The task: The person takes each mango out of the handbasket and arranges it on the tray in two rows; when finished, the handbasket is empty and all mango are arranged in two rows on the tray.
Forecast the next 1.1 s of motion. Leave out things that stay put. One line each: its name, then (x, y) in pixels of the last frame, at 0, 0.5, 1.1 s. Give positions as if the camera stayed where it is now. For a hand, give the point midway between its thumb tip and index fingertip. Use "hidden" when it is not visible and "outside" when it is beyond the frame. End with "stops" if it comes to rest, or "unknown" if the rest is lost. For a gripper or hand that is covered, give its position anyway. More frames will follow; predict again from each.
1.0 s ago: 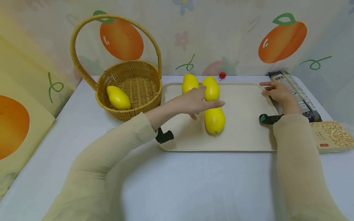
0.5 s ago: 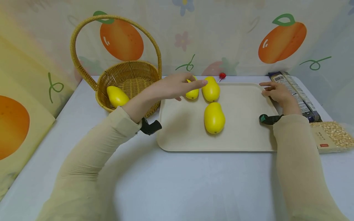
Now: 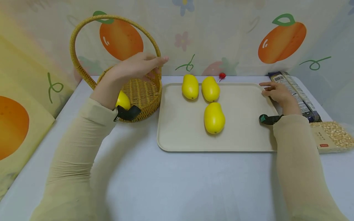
left hand: (163, 64) (145, 62) (130, 62)

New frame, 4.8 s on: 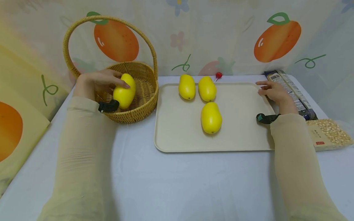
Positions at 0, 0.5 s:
yellow mango: (124, 91) (131, 78)
left hand: (128, 85) (132, 71)

